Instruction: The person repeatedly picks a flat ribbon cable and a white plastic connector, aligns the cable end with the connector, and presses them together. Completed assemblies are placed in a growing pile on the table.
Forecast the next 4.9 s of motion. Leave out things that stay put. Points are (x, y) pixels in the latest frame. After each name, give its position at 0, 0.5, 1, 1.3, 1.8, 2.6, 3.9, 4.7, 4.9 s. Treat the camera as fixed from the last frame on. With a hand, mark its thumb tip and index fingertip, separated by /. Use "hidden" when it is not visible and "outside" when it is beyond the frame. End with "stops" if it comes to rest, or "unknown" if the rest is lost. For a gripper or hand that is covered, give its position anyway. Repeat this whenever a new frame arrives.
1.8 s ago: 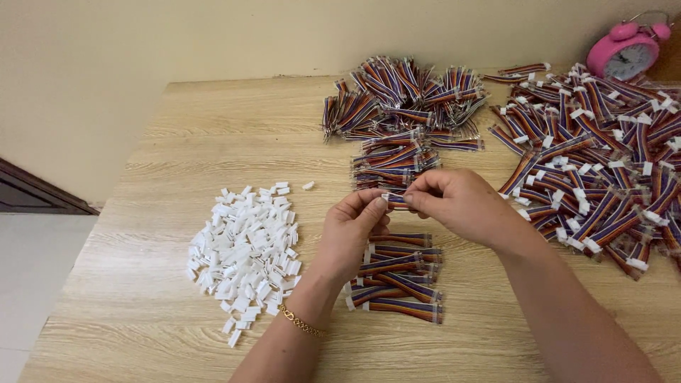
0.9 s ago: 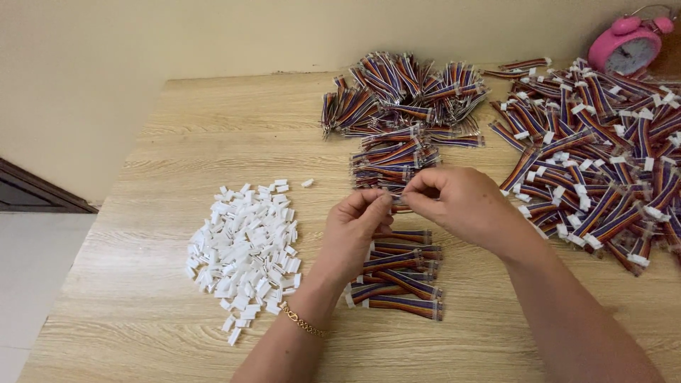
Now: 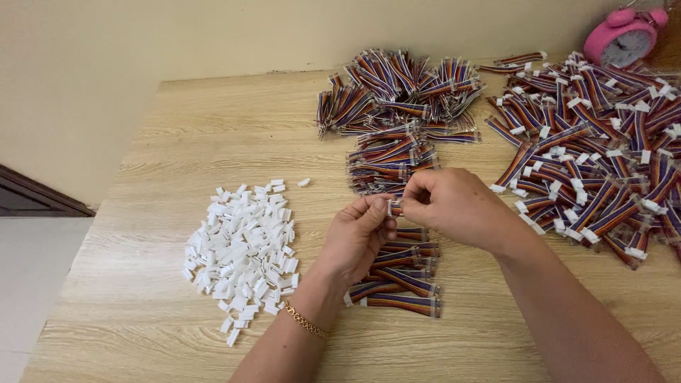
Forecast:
multicolored ribbon cable: (398, 207) (399, 207) (398, 206) (398, 206) (400, 209) (406, 222) (427, 272) (412, 271) (402, 272)
white plastic connector: (388, 207) (391, 208) (391, 205) (391, 206) (392, 209) (397, 217) (416, 264) hidden hidden
left hand: (381, 200)/(391, 198) (383, 200)/(392, 200) (386, 200)/(394, 199) (385, 201)/(394, 200) (385, 201)/(394, 202) (386, 208)/(399, 205) (408, 265)/(417, 265) (393, 264)/(402, 265) (389, 264)/(395, 267)
right hand: (408, 208)/(413, 215) (410, 206)/(419, 214) (409, 201)/(414, 217) (412, 204)/(418, 213) (408, 206)/(410, 217) (414, 227)/(412, 232) (441, 277)/(438, 283) (424, 277)/(424, 287) (413, 279)/(415, 286)

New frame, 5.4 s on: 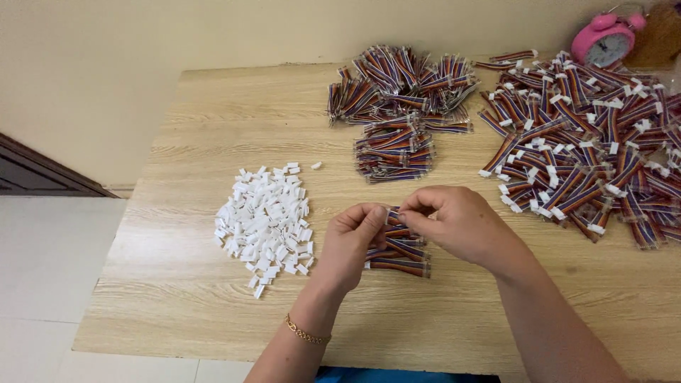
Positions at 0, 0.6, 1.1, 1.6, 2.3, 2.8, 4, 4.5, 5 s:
multicolored ribbon cable: (395, 215) (389, 210) (388, 197) (388, 204) hidden hidden hidden hidden hidden
bunch of ribbon cables with white connectors: (397, 248) (397, 248) (397, 248) (397, 248) (397, 245) (402, 239) (280, 100) (277, 100) (272, 84)
left hand: (381, 209)/(389, 213) (385, 210)/(392, 207) (349, 191)/(360, 198) (357, 197)/(359, 197) (390, 288)/(393, 208) (389, 234)/(393, 225) (275, 113)/(271, 97) (287, 122)/(264, 92) (402, 159)/(399, 147)
right hand: (405, 220)/(404, 225) (399, 213)/(402, 220) (421, 195)/(415, 192) (416, 204)/(409, 201) (459, 222)/(457, 215) (458, 216)/(456, 209) (445, 266)/(442, 254) (446, 260)/(444, 245) (438, 229)/(439, 220)

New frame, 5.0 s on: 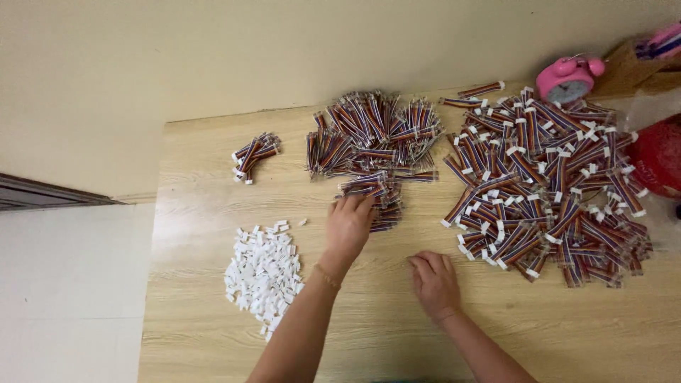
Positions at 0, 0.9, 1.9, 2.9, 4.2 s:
multicolored ribbon cable: hidden (364, 197) (386, 266) (384, 301) (389, 291)
left hand: (376, 208)/(372, 196) (367, 205)/(365, 201) (329, 258)/(347, 241) (376, 322)/(383, 310) (356, 311)/(363, 309)
right hand: (410, 267)/(412, 256) (422, 267)/(416, 259) (421, 269)/(411, 247) (415, 295)/(399, 252) (423, 285)/(403, 250)

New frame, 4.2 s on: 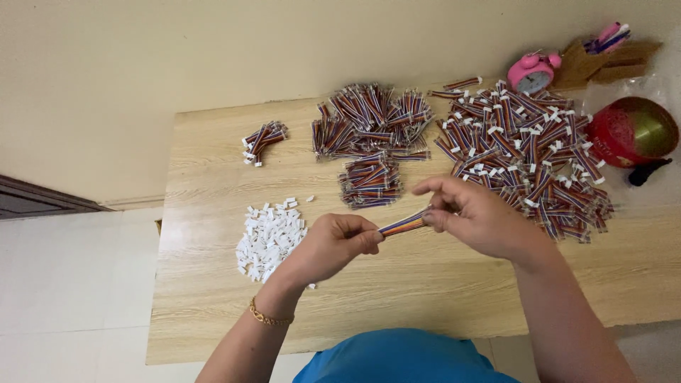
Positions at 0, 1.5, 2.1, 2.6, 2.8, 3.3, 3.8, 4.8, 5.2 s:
multicolored ribbon cable: (403, 224) (394, 227) (386, 228) (384, 235) (383, 236) (400, 232) (392, 212) (385, 222) (389, 222)
white plastic connector: (311, 198) (311, 198) (311, 198) (311, 198) (311, 198) (311, 198) (321, 202) (357, 217) (362, 218)
left hand: (377, 241)/(381, 243) (372, 232)/(377, 221) (375, 224)/(377, 220) (371, 223)/(377, 222) (370, 225)/(374, 224) (323, 209)/(313, 196) (332, 215)/(330, 209) (354, 216)/(362, 201) (357, 218)/(367, 203)
right hand: (431, 217)/(414, 193) (392, 231)/(388, 234) (383, 232)/(380, 234) (382, 239)/(378, 243) (383, 240)/(379, 241) (395, 229)/(392, 232) (388, 212)/(384, 214) (384, 230)/(386, 236) (389, 231)/(390, 233)

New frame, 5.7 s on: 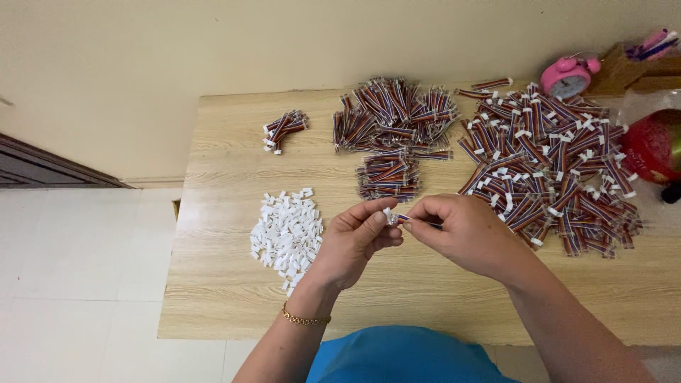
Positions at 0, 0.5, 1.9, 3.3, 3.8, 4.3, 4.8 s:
white plastic connector: (389, 216) (395, 218) (398, 217) (403, 215) (402, 215) (406, 220) (401, 221)
left hand: (380, 214)/(391, 199) (386, 218)/(393, 202) (391, 217)/(398, 213) (400, 217)/(408, 212) (398, 217)/(405, 210) (405, 223)/(410, 217) (399, 224)/(405, 219)
right hand: (414, 231)/(414, 232) (415, 229)/(416, 232) (422, 230)/(422, 235) (427, 223)/(428, 232) (426, 227)/(430, 235) (431, 227)/(433, 239) (426, 223)/(427, 237)

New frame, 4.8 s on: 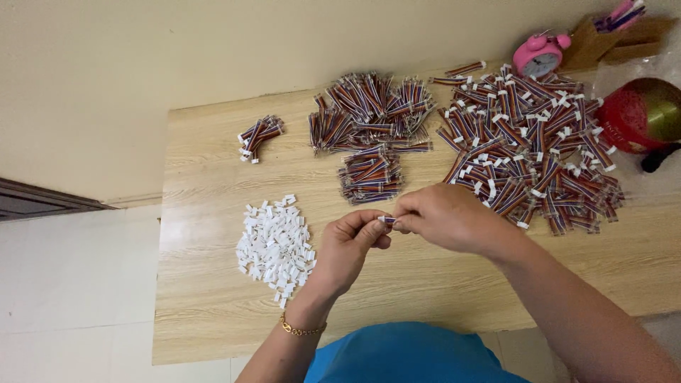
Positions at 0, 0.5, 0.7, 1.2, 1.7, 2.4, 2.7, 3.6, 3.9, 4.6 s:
multicolored ribbon cable: (396, 221) (393, 219) (391, 215) (397, 219) (396, 219) (388, 210) (391, 219) (386, 256) stops
white plastic connector: (382, 219) (382, 217) (378, 214) (381, 217) (380, 219) (376, 207) (380, 217) (363, 253) stops
left hand: (380, 222)/(387, 217) (382, 221)/(387, 215) (375, 216)/(381, 210) (375, 216)/(382, 209) (370, 214)/(383, 212) (371, 211)/(376, 204) (377, 221)/(382, 214) (360, 250)/(356, 247) (354, 250)/(353, 247) (356, 246)/(357, 242)
right hand: (405, 219)/(408, 233) (401, 216)/(402, 226) (393, 217)/(394, 225) (395, 225)/(401, 231) (395, 214)/(403, 224) (394, 217)/(397, 229) (394, 221)/(404, 234) (407, 175)/(409, 170) (370, 167)/(390, 170) (378, 183)/(378, 171)

